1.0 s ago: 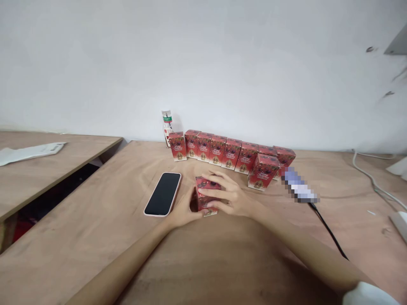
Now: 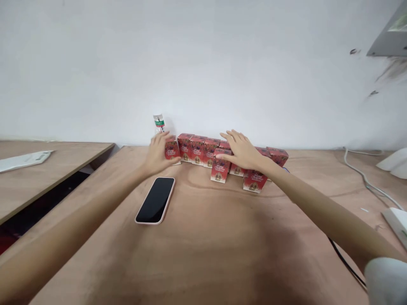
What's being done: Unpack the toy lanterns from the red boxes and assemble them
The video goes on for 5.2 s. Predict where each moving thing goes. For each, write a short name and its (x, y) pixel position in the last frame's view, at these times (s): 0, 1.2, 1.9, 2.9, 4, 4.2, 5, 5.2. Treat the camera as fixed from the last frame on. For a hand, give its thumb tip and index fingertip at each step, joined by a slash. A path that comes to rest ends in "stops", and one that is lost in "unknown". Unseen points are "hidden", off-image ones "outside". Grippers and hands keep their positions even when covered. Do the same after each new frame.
red lantern box: (172, 149) (195, 159) (195, 159) (209, 165) (201, 169) (201, 169) (206, 159) (205, 159)
red lantern box: (255, 179) (255, 179) (235, 171) (236, 168) (236, 168) (236, 168) (235, 159) (236, 159)
red lantern box: (261, 152) (261, 152) (261, 152) (282, 134) (183, 172) (185, 169) (191, 159) (191, 160)
red lantern box: (277, 159) (277, 159) (277, 159) (308, 142) (254, 175) (254, 176) (251, 160) (253, 163)
left hand: (182, 159)/(175, 137) (167, 135)/(177, 138) (172, 156)/(180, 157) (212, 176)/(204, 165) (191, 188)/(168, 164) unknown
right hand: (216, 158)/(220, 135) (266, 175)/(278, 167) (238, 184)/(249, 168) (292, 136)/(297, 119) (257, 195)/(281, 172) (252, 193)/(258, 169) (241, 169)/(248, 153) (242, 170)/(261, 154)

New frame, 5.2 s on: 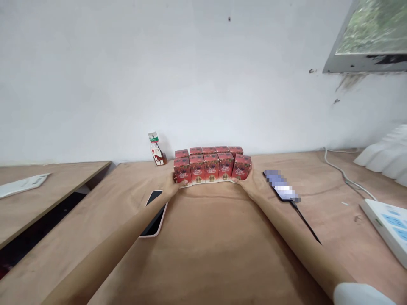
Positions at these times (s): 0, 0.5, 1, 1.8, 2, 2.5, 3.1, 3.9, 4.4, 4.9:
red lantern box: (182, 171) (201, 205) (208, 215) (202, 217) (202, 216) (205, 220) (199, 213) (202, 206) (220, 213) (222, 214)
gold toy lantern: hidden hidden hidden hidden hidden hidden (250, 200) (258, 213) stops
left hand: (190, 179)/(181, 172) (197, 214)/(187, 191) (205, 218)/(195, 202) (195, 217)/(192, 207) (195, 217)/(193, 209) (198, 225)/(195, 205) (191, 211)/(189, 203) (189, 207)/(206, 211) (205, 218)/(211, 219) (193, 210)/(203, 222)
right hand: (231, 176)/(247, 160) (225, 210)/(227, 187) (226, 204)/(222, 203) (229, 211)/(225, 210) (224, 214)/(226, 218) (224, 215)/(222, 211) (269, 189)/(267, 191) (210, 233)/(217, 202) (213, 229)/(213, 213) (218, 221)/(215, 213)

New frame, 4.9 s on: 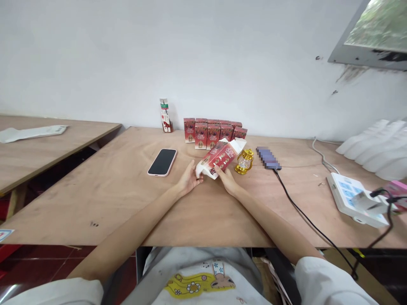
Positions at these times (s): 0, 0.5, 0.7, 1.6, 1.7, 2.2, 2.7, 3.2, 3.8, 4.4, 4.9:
red lantern box: (218, 158) (224, 158) (223, 158) (218, 161) (215, 162) (187, 151) (138, 143) stops
gold toy lantern: (245, 162) (245, 162) (245, 162) (245, 162) (245, 162) (245, 162) (245, 162) (241, 158) (214, 169) (206, 165) (209, 171)
left hand: (196, 159)/(202, 169) (198, 161)/(203, 168) (201, 164)/(204, 171) (203, 181)/(209, 181) (195, 173)/(203, 171) (174, 160)/(176, 157) (146, 154)/(133, 144) (154, 153)/(150, 144) (215, 179)/(209, 173) (204, 172)/(199, 164) (202, 167)/(200, 170)
right hand: (214, 166)/(212, 165) (219, 163)/(217, 161) (221, 162)/(216, 161) (220, 165)/(220, 164) (218, 167)/(218, 166) (217, 164)/(210, 171) (216, 174)/(211, 171) (235, 160)/(245, 149) (219, 166)/(226, 159) (222, 163)/(223, 167) (224, 160)/(224, 167)

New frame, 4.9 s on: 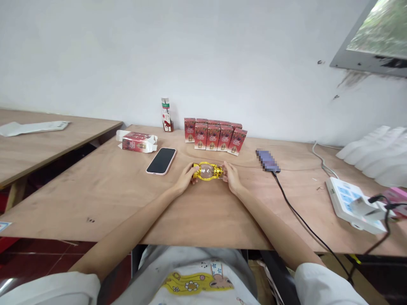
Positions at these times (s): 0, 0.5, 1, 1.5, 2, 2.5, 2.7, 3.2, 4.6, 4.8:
right hand: (223, 160)/(222, 168) (226, 160)/(219, 164) (208, 179)/(211, 167) (205, 182)/(213, 171) (206, 181)/(213, 172) (207, 180)/(214, 171) (207, 180)/(213, 171) (212, 179)/(210, 169) (207, 181)/(211, 170) (207, 181)/(211, 171)

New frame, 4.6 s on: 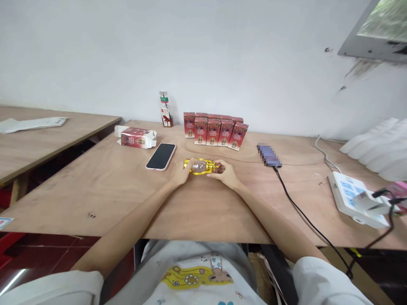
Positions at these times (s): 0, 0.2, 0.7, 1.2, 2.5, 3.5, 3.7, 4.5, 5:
gold toy lantern: (200, 166) (200, 166) (199, 166) (187, 157) (198, 170) (196, 168) (196, 169) (196, 167) (192, 164)
small white battery cover: hidden hidden hidden (188, 156) (204, 173) (202, 172) (201, 172) (201, 170) (224, 175)
left hand: (193, 159)/(195, 164) (193, 159)/(194, 167) (191, 158)/(191, 164) (197, 161)/(187, 151) (202, 176)/(206, 167) (202, 174)/(205, 166) (201, 174)/(205, 166) (201, 174)/(205, 165) (197, 169)/(199, 160)
right hand: (207, 176)/(211, 165) (207, 176)/(211, 166) (207, 173)/(215, 160) (223, 160)/(234, 157) (205, 174)/(204, 175) (206, 176)/(205, 177) (206, 176)/(204, 177) (206, 175)/(203, 176) (221, 174)/(224, 174)

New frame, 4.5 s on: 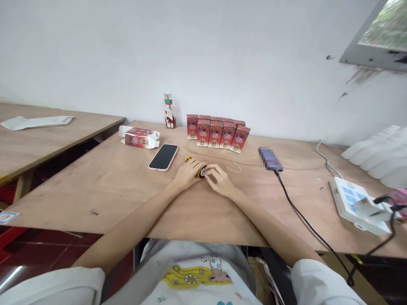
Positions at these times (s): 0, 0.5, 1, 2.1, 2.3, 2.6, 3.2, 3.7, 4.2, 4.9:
small white battery cover: (203, 171) (225, 177) (228, 169) hidden hidden hidden (232, 171) stops
right hand: (207, 176)/(205, 177) (223, 176)/(225, 176) (229, 167)/(230, 169) (225, 164)/(225, 166) (223, 164)/(222, 163) (208, 172)/(208, 173) (206, 176)/(208, 177) (206, 176)/(207, 177) (211, 172)/(211, 174) (207, 178)/(207, 176)

